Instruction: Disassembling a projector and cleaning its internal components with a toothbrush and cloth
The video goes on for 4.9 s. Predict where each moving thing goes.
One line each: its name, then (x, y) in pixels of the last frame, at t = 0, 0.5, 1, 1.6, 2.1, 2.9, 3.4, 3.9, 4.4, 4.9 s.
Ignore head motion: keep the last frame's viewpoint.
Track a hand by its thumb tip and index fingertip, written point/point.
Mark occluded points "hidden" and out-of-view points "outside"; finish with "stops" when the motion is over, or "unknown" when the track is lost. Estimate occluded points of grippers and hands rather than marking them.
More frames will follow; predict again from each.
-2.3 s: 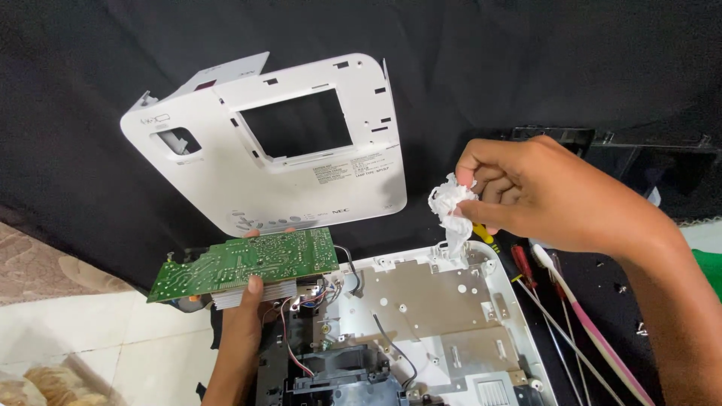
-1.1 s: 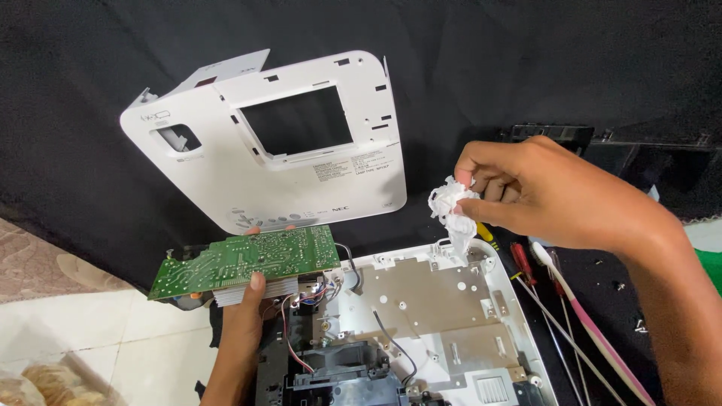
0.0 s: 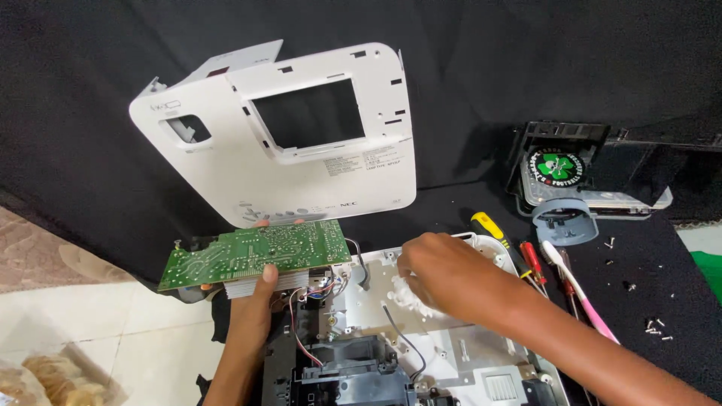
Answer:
crumpled white tissue: (412, 295) (437, 303) (434, 313) (419, 323) (403, 288) (432, 313) (452, 311) (418, 322) (420, 324) (334, 313)
right hand: (418, 277)/(437, 286) (437, 277)/(431, 288) (445, 294)/(434, 296) (451, 334)/(453, 335) (406, 280)/(374, 261) (451, 313)/(432, 305) (474, 316)/(468, 311) (420, 336)/(425, 339) (421, 318)/(424, 322) (347, 313)/(337, 319)

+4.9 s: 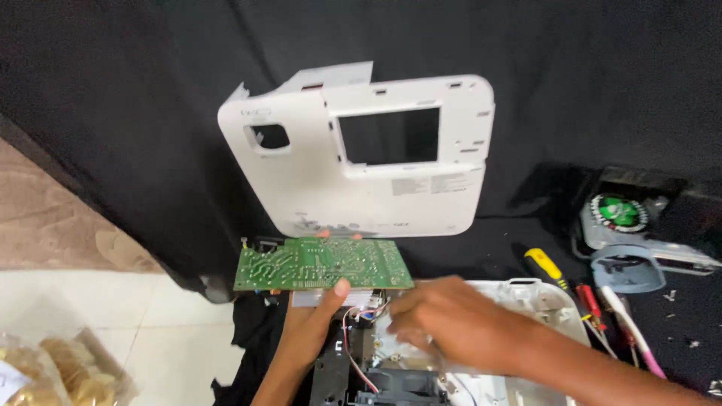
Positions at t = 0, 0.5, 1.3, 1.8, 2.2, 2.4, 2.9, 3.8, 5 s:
green and brown power circuit board: (323, 265) (321, 266) (320, 266) (328, 276) (480, 300) (511, 316) (498, 324) (507, 332) (488, 329)
crumpled white tissue: (395, 335) (472, 328) (449, 287) (507, 268) (616, 294) (656, 320) (694, 326) stops
left hand: (344, 282)/(329, 234) (342, 282)/(327, 236) (344, 278)/(327, 236) (355, 299)/(336, 236) (484, 374)/(471, 260) (495, 378)/(484, 271) (479, 375)/(473, 287) (488, 348)/(446, 299) (463, 376)/(501, 294)
right hand: (402, 337)/(390, 341) (484, 335)/(479, 332) (473, 300)/(477, 315) (508, 273)/(512, 261) (622, 297)/(615, 291) (647, 313)/(639, 313) (691, 313)/(699, 317) (608, 355)/(614, 319) (545, 376)/(500, 283)

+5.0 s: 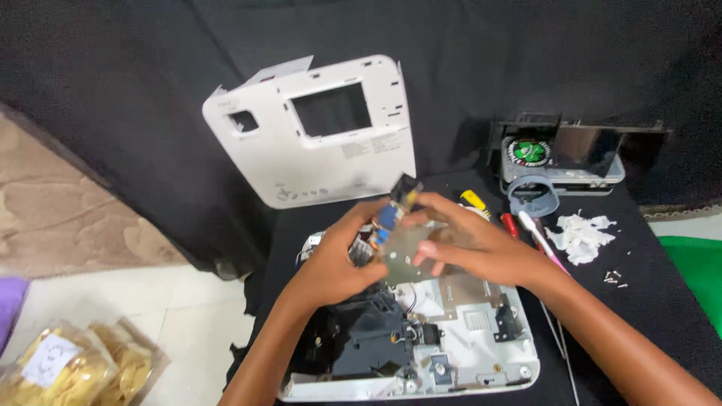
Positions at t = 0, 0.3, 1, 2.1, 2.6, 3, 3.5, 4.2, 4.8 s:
green and brown power circuit board: (391, 231) (370, 238) (392, 255) (401, 229) (394, 249) (395, 249) (399, 257) (420, 240) (415, 225)
left hand: (377, 265)/(398, 205) (368, 270)/(386, 215) (298, 202)/(326, 181) (306, 192)/(318, 196) (306, 192)/(318, 196) (308, 193)/(318, 196) (305, 193)/(316, 195) (306, 193)/(318, 195) (341, 220)/(351, 215)
right hand: (424, 252)/(404, 203) (400, 252)/(394, 201) (398, 261)/(397, 240) (400, 240)/(389, 222) (379, 284)/(383, 215) (386, 288)/(417, 195) (422, 271)/(424, 299) (479, 263)/(470, 248) (493, 224)/(476, 224)

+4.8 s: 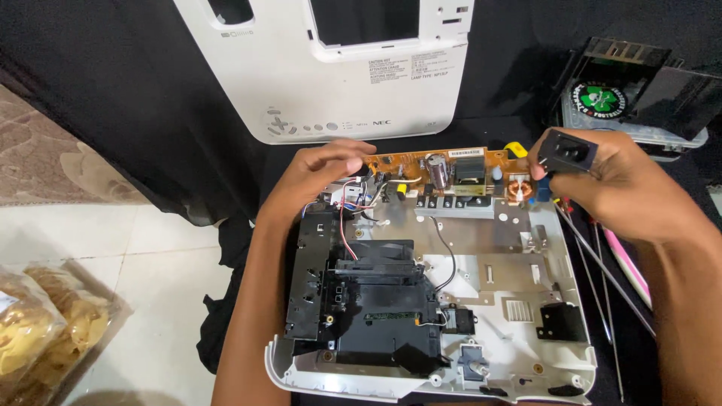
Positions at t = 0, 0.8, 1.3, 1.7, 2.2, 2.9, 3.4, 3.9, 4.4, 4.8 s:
green and brown power circuit board: (457, 178) (469, 202) (459, 207) (461, 206) (453, 220) (449, 213) (449, 211) (447, 210) stops
left hand: (359, 164)/(371, 159) (375, 180)/(390, 173) (401, 236)/(399, 177) (406, 239)/(404, 161) (385, 247)/(402, 197) (392, 247)/(397, 191) (385, 245)/(381, 194) (392, 248)/(379, 199) (384, 247)/(379, 200) (368, 188)/(370, 155)
right hand: (561, 185)/(539, 183) (545, 208)/(574, 198) (540, 219)/(538, 206) (547, 206)/(490, 184) (503, 214)/(494, 195) (507, 199)/(494, 162) (532, 233)/(510, 147) (538, 235)/(512, 145) (536, 223)/(512, 146) (588, 151)/(572, 119)

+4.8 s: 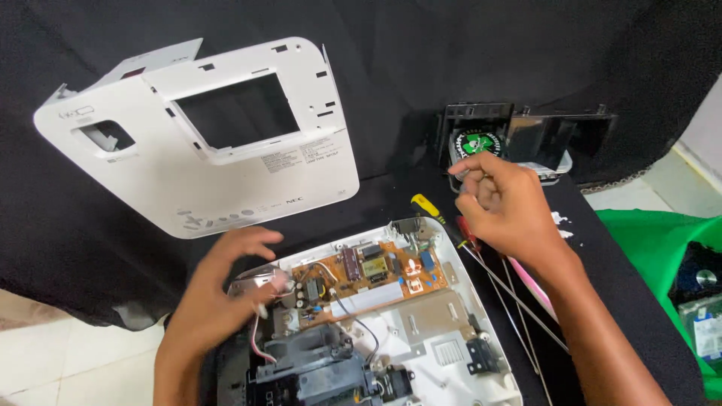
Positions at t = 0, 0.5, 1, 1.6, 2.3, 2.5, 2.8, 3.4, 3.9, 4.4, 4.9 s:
long screwdriver with bright red handle: (487, 271) (487, 271) (487, 271) (487, 271) (487, 271) (487, 271) (487, 271) (478, 261) (510, 253) (699, 273) (676, 277)
left hand: (282, 276)/(279, 243) (220, 235)/(248, 218) (226, 238)/(247, 226) (220, 250)/(239, 236) (234, 238)/(251, 230) stops
right hand: (471, 201)/(452, 176) (437, 226)/(428, 227) (466, 189)/(444, 200) (547, 209)/(538, 222) (484, 268)/(495, 275) (496, 259)/(524, 271) (480, 258)/(473, 246) (457, 249)/(496, 245) (483, 219)/(495, 225) outside outside/(718, 270)

